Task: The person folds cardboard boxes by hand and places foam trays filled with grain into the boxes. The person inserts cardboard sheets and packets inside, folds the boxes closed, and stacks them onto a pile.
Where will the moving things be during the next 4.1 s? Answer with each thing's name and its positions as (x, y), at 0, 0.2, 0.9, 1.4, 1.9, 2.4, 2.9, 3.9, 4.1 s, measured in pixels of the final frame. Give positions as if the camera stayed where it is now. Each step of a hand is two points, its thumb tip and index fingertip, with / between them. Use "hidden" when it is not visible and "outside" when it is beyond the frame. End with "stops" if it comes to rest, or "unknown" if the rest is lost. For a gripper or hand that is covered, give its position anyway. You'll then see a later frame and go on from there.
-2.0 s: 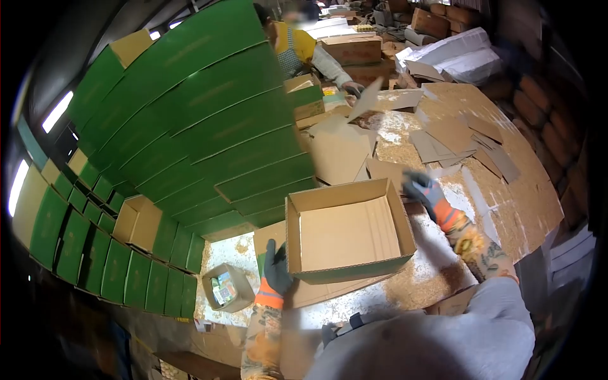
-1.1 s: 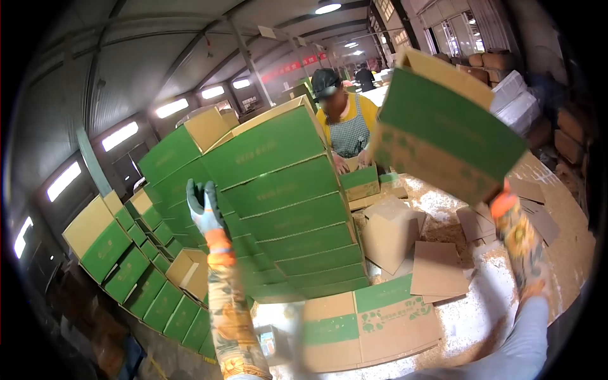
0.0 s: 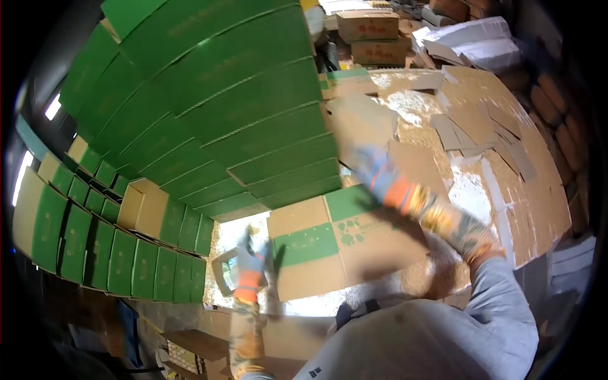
green and brown cardboard box: (152, 13) (152, 13) (152, 13) (152, 13) (152, 13) (152, 13) outside hidden hidden
tall stack of green boxes: (252, 109) (252, 109) (252, 109) (252, 109) (252, 109) (252, 109) (257, 92) (251, 145) (179, 185)
small tub of packets: (228, 273) (228, 273) (228, 273) (265, 280) (367, 287) (357, 272) (376, 263) stops
pile of flattened cartons: (342, 239) (346, 237) (433, 220) (427, 223) stops
brown cardboard sheet: (416, 169) (416, 169) (493, 183) stops
left hand: (264, 242)/(241, 227) (287, 268)/(288, 264) (383, 252)/(361, 242) (275, 282)/(265, 280) (424, 264)/(410, 235) (338, 273)/(326, 263) (272, 178)/(248, 186) (290, 269)/(277, 267) (238, 277)/(227, 274)
right hand: (358, 163)/(356, 142) (355, 245)/(362, 216) (479, 230)/(484, 206) (467, 260)/(475, 221) (482, 267)/(479, 232) (438, 188)/(429, 179) (332, 138)/(327, 145) (352, 196)/(343, 197) (306, 230)/(300, 227)

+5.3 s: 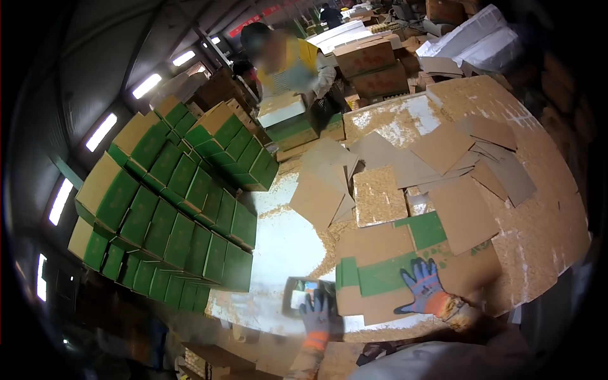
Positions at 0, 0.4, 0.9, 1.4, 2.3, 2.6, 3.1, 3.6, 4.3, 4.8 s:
small tub of packets: (308, 297) (275, 292) stops
pile of flattened cartons: (413, 266) (423, 271) (455, 259) stops
green and brown cardboard box: (413, 264) (427, 272) (417, 232) (412, 234) (398, 266) (393, 259) (381, 263) (393, 256) (410, 271) (388, 280)
white foam tray of grain: hidden hidden hidden hidden hidden (506, 248) (506, 248) (501, 274) (454, 207) (400, 214)
left hand: (327, 309)/(327, 295) (372, 317)/(362, 282) (354, 252)/(372, 243) (346, 241)/(343, 197) (369, 257)/(326, 225) (345, 251)/(343, 254) (320, 256)/(326, 247) (344, 246)/(335, 218) (369, 242)/(360, 220) (356, 246)/(345, 230)
right hand: (401, 310)/(406, 272) (417, 315)/(406, 303) (399, 254)/(413, 211) (458, 266)/(454, 249) (427, 247)/(424, 216) (434, 260)/(445, 219) (434, 297)/(450, 264) (513, 296)/(506, 287) (517, 209)/(491, 198) (442, 197)/(429, 201)

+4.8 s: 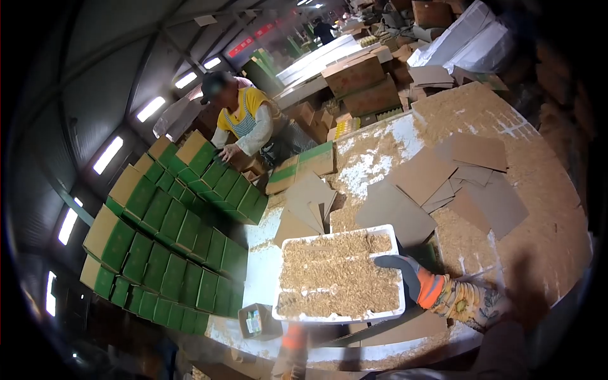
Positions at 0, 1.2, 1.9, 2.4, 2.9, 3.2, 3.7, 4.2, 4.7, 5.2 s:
green and brown cardboard box: (347, 323) (365, 310) (370, 291) (371, 293) (371, 293) (367, 295) (340, 321) (358, 298) (366, 299) (343, 292)
white foam tray of grain: (339, 275) (358, 294) (363, 300) (369, 299) (369, 299) (369, 299) (369, 299) hidden hidden hidden
small colourful packet: hidden hidden hidden (255, 317) (274, 288) (374, 318) (374, 318) hidden hidden hidden
brown cardboard sheet: (394, 214) (394, 214) (394, 214) (394, 214) (382, 212) (413, 201) (333, 270) (355, 295) (355, 302) (344, 295)
left hand: (308, 296)/(301, 280) (307, 292)/(303, 277) (276, 300)/(270, 292) (252, 318)/(251, 318) (285, 302)/(276, 283) (314, 316)/(305, 293) (303, 300)/(257, 275) (291, 302)/(293, 287) (330, 324)/(322, 298) (312, 310)/(313, 290)
right hand: (381, 263)/(370, 264) (379, 275)/(394, 258) (378, 320)/(383, 290) (365, 320)/(375, 295) (407, 227)/(419, 201) (434, 209)/(444, 199) (382, 277)/(359, 266) (373, 328)/(365, 319) (415, 300)/(411, 287) (406, 277)/(399, 274)

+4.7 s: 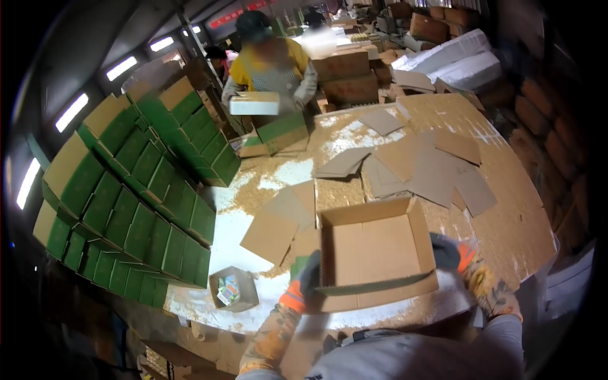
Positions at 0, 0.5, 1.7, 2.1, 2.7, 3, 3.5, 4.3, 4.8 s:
green and brown cardboard box: (375, 247) (358, 238) (231, 226) stops
green and brown cardboard box: hidden hidden (362, 250) (352, 252) (354, 252) (347, 232) (340, 258) (339, 242) (340, 262)
brown cardboard sheet: (369, 249) (361, 238) (227, 229) (229, 226) (229, 226) hidden hidden hidden hidden
left hand: (333, 279)/(323, 251) (323, 259)/(316, 241) (292, 228)/(303, 221) (311, 292)/(324, 277) (295, 273)/(314, 262) (289, 232)/(289, 210) (269, 241)/(281, 226) (293, 272)/(288, 264) (296, 270)/(294, 256)
right hand: (424, 245)/(416, 237) (410, 229)/(399, 229) (264, 217)/(274, 208) (335, 243)/(340, 230) (356, 261)/(351, 243) (367, 282)/(364, 262) (375, 266)/(369, 237) (404, 259)/(406, 220) (425, 269)/(422, 259)

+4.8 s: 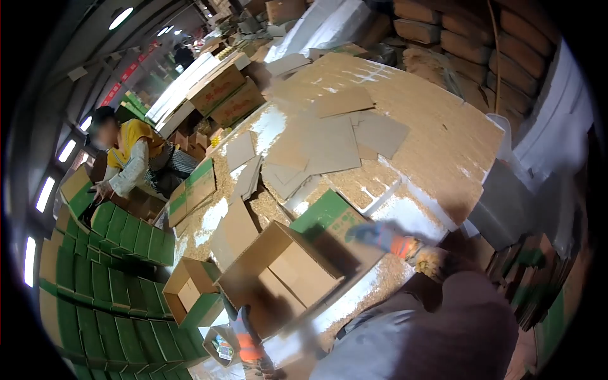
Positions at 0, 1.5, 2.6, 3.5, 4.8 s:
green and brown cardboard box: (278, 278) (321, 294) (292, 256) (292, 256) (286, 265)
white foam tray of grain: (445, 190) (278, 264) (292, 265) (284, 260) hidden
small colourful packet: hidden hidden (218, 341) (254, 266) hidden
brown cardboard sheet: hidden (291, 160) (291, 160) (306, 160) (278, 277)
left hand: (242, 308)/(235, 297) (245, 289)/(236, 278) (222, 347)/(214, 342) (248, 283)/(237, 268) (248, 295)/(235, 281)
right hand: (357, 242)/(351, 234) (309, 246)/(300, 236) (319, 281)/(319, 264) (311, 168)/(304, 162) (324, 275)/(310, 275)

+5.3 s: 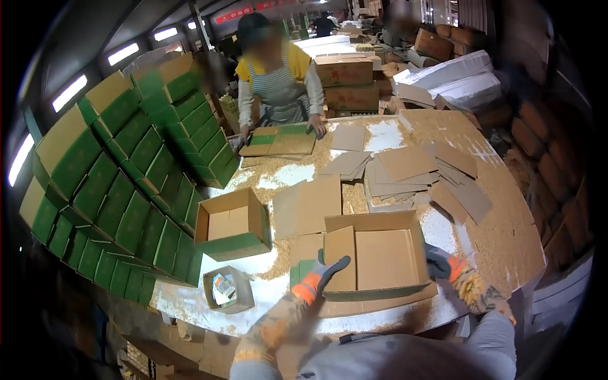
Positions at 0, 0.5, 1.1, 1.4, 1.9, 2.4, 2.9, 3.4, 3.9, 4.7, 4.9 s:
green and brown cardboard box: (375, 256) (358, 242) (222, 216) (225, 211) stops
green and brown cardboard box: hidden hidden (365, 268) (365, 268) (371, 266) (354, 242) (333, 250) (330, 260) (328, 259) (345, 262) (353, 261)
white foam tray of grain: hidden hidden hidden hidden (501, 271) (501, 271) (501, 271) (501, 271) (501, 271) (485, 277) (451, 229)
brown cardboard sheet: (382, 258) (362, 249) (218, 218) (217, 211) stops
left hand: (346, 260)/(338, 249) (317, 253)/(303, 236) (188, 246)/(199, 240) (187, 242)/(194, 240) (346, 314)/(358, 277) (320, 234)/(323, 216) (301, 264)/(309, 247) (295, 251)/(297, 244) (290, 289)/(297, 275) (306, 245)/(309, 239) (309, 244)/(301, 231)
right hand: (420, 260)/(413, 242) (404, 236)/(390, 238) (249, 213)/(256, 204) (268, 227)/(268, 215) (385, 311)/(374, 293) (379, 251)/(387, 224) (375, 272)/(366, 241) (371, 257)/(369, 239) (389, 298)/(405, 265) (501, 296)/(493, 287) (486, 249)/(469, 241)

